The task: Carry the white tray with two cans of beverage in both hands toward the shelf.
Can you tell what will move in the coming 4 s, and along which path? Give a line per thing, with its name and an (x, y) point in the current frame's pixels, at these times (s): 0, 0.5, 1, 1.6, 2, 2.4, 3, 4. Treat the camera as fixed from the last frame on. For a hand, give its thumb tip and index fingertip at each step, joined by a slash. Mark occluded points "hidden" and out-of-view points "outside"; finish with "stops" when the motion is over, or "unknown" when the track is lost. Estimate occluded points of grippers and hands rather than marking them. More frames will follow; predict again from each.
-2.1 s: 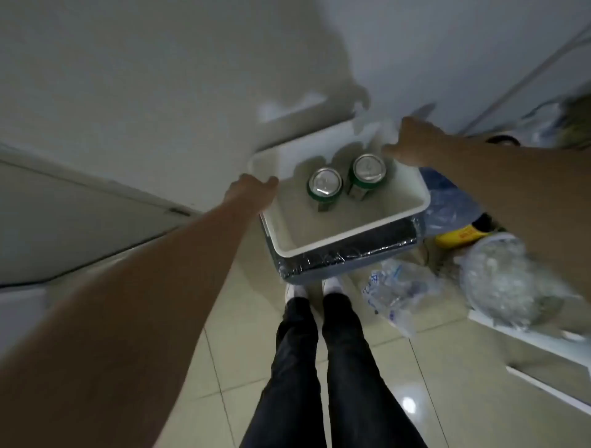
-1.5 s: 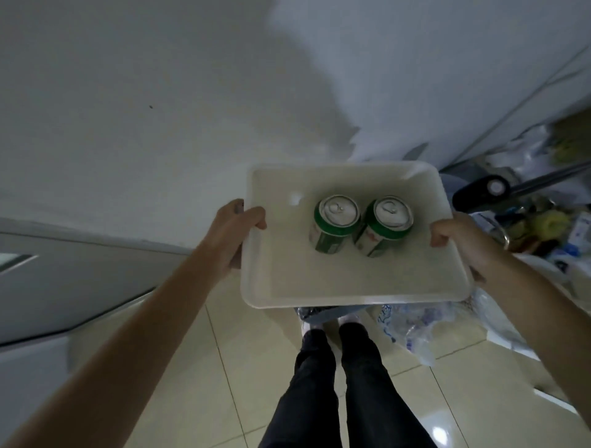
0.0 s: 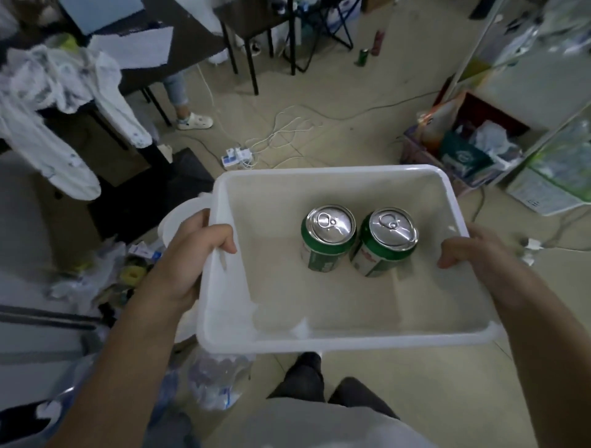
white plastic tray: (344, 260) (379, 85) outside outside outside outside outside outside
left hand: (231, 248)/(248, 227) (306, 51)/(309, 61) outside outside outside outside outside outside
right hand: (432, 256)/(437, 255) (448, 68)/(449, 57) outside outside outside outside outside outside

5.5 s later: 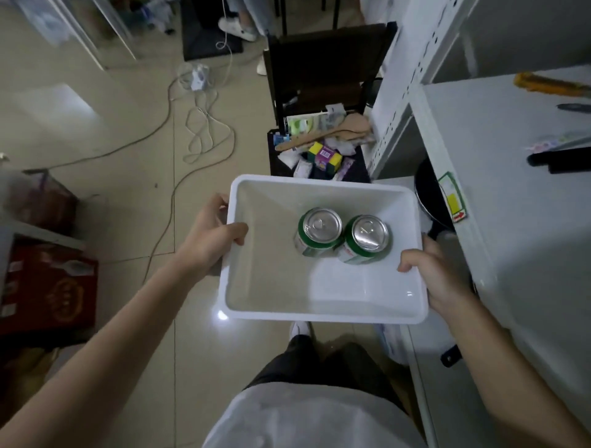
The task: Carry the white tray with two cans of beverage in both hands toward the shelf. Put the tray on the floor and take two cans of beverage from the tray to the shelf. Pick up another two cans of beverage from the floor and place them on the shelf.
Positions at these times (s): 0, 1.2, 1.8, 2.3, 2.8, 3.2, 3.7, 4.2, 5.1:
white plastic tray: (323, 251) (336, 224) (332, 222) stops
green beverage can: (319, 232) (319, 232) (334, 227) (330, 225) (397, 170) outside outside outside outside
green beverage can: (365, 239) (365, 239) (358, 233) (362, 228) (458, 206) outside outside outside outside
left hand: (241, 232)/(242, 209) (298, 219)/(289, 209) (339, 227)/(331, 205) (337, 226)/(328, 205) (400, 178)/(430, 144) outside outside outside (211, 280)/(194, 254)
right hand: (400, 267)/(389, 244) (372, 213)/(382, 207) (349, 224)/(355, 201) (355, 222)/(359, 195) (471, 213)/(497, 171) outside outside outside (207, 244)/(207, 226)

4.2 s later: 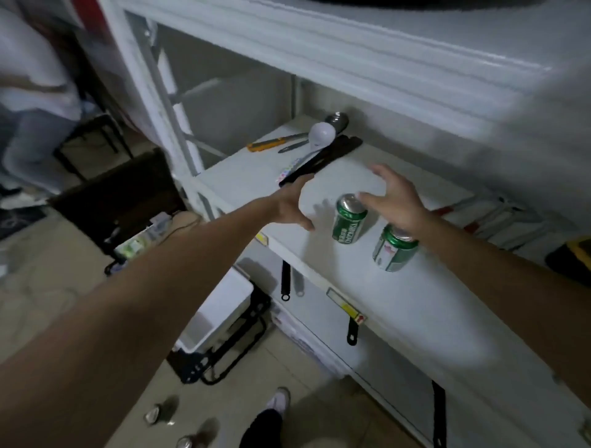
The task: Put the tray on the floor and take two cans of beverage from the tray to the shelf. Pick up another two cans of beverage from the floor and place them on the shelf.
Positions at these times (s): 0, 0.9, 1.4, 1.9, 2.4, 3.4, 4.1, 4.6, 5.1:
tall red beverage can: (186, 442) (186, 442) (187, 446) (189, 445) outside (345, 349) (486, 285) (479, 281) (491, 293)
green beverage can: (154, 414) (154, 414) (156, 418) (157, 419) (124, 436) (410, 310) (543, 333) (534, 334) (563, 354)
left hand: (314, 229)/(309, 174) outside outside/(176, 433) outside/(181, 435) outside (336, 368)/(362, 309) (492, 300)/(512, 270) (479, 292)/(506, 256) (439, 277)/(439, 228)
right hand: (356, 195)/(365, 166) (70, 429)/(63, 410) (158, 426)/(140, 413) (158, 424)/(145, 414) (123, 447)/(108, 431) (402, 322)/(400, 283) (532, 338)/(546, 308) (523, 339)/(535, 304) (567, 365)/outside

